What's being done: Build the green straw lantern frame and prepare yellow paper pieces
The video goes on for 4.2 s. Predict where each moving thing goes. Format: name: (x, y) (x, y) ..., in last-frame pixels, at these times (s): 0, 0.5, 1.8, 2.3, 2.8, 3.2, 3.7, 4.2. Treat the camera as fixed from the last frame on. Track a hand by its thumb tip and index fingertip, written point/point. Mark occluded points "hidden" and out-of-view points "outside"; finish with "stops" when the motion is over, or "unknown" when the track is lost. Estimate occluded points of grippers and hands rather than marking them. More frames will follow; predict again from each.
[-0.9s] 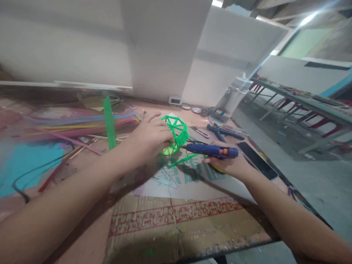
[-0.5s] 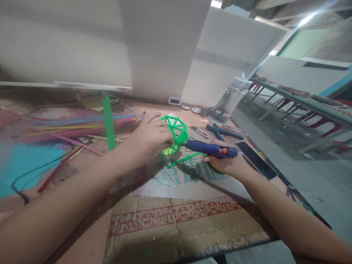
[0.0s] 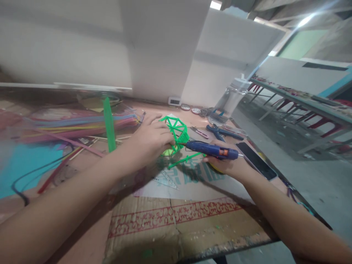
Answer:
blue hot glue gun: (215, 151) (223, 107) (188, 114) stops
left hand: (175, 143)/(172, 147) (164, 132)/(170, 137) (178, 137)/(178, 139) (181, 145)/(175, 148) (172, 140)/(169, 141) (174, 142)/(170, 143) (169, 141)/(173, 140) (170, 140)/(174, 139)
right hand: (200, 159)/(209, 157) (214, 115)/(210, 121) (183, 144)/(182, 142) (182, 151)/(180, 154) (185, 147)/(188, 153) (184, 147)/(187, 154) (180, 150)/(184, 158) (177, 149)/(182, 158)

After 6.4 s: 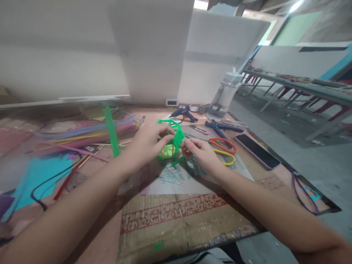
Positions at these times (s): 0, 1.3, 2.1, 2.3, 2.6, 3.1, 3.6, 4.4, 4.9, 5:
left hand: (174, 136)/(174, 138) (174, 139)/(169, 144) (176, 140)/(171, 144) (173, 138)/(170, 142) (162, 134)/(163, 137) (151, 132)/(148, 139) (155, 147)/(160, 140) (161, 152)/(156, 143) (161, 147)/(156, 155) (162, 147)/(157, 155)
right hand: (182, 141)/(182, 152) (178, 147)/(179, 155) (176, 149)/(177, 154) (187, 138)/(179, 152) (192, 134)/(193, 136) (194, 114)/(192, 122) (187, 136)/(179, 128) (186, 136)/(179, 129) (185, 137)/(176, 131) (185, 137)/(175, 131)

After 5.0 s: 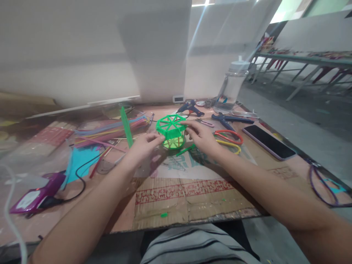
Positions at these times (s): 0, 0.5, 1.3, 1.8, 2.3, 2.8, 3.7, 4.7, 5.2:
left hand: (166, 137)/(163, 145) (160, 134)/(160, 141) (140, 124)/(141, 126) (145, 125)/(139, 132) (156, 135)/(153, 140) (163, 144)/(160, 144) (145, 123)/(144, 121) (150, 133)/(148, 133) (143, 129)/(146, 125)
right hand: (187, 129)/(179, 124) (187, 130)/(179, 124) (191, 125)/(189, 129) (180, 121)/(176, 118) (152, 138)/(145, 134) (164, 145)/(159, 151) (195, 114)/(195, 123) (196, 119)/(200, 119) (195, 119)/(194, 112)

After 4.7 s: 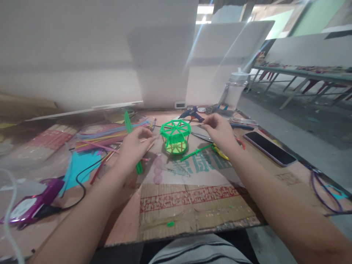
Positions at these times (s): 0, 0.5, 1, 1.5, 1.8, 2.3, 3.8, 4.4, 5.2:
left hand: (156, 137)/(152, 138) (149, 133)/(151, 130) (156, 142)/(161, 140) (170, 147)/(169, 155) (172, 147)/(171, 154) (171, 146)/(166, 155) (172, 146)/(173, 149) (177, 152)/(179, 147) (169, 147)/(172, 145)
right hand: (201, 124)/(204, 125) (199, 124)/(199, 118) (188, 142)/(188, 143) (175, 142)/(178, 147) (177, 144)/(180, 148) (208, 122)/(205, 129) (180, 153)/(172, 152) (181, 150)/(175, 153) (179, 152)/(169, 148)

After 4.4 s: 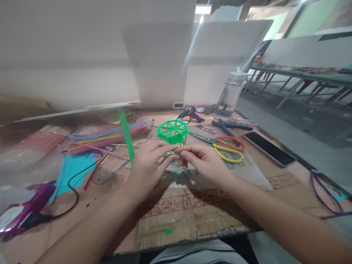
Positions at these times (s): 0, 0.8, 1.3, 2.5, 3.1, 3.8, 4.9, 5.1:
left hand: (176, 155)/(178, 149) (168, 149)/(170, 147) (168, 151)/(171, 150) (167, 138)/(162, 153) (149, 141)/(158, 142) (161, 144)/(163, 142) (162, 145)/(163, 144) (161, 146)/(162, 146)
right hand: (180, 153)/(174, 155) (178, 155)/(168, 150) (173, 166)/(164, 150) (185, 140)/(183, 143) (179, 149)/(176, 151) (177, 151)/(173, 151) stops

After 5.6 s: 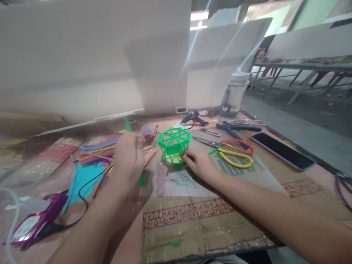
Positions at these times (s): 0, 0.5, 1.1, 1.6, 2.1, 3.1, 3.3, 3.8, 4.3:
left hand: (140, 139)/(143, 144) (154, 144)/(153, 150) (170, 147)/(165, 159) (169, 149)/(167, 156) (172, 150)/(170, 158) (172, 153)/(167, 161) (172, 158)/(169, 156) (169, 155)/(170, 163) (172, 161)/(171, 157)

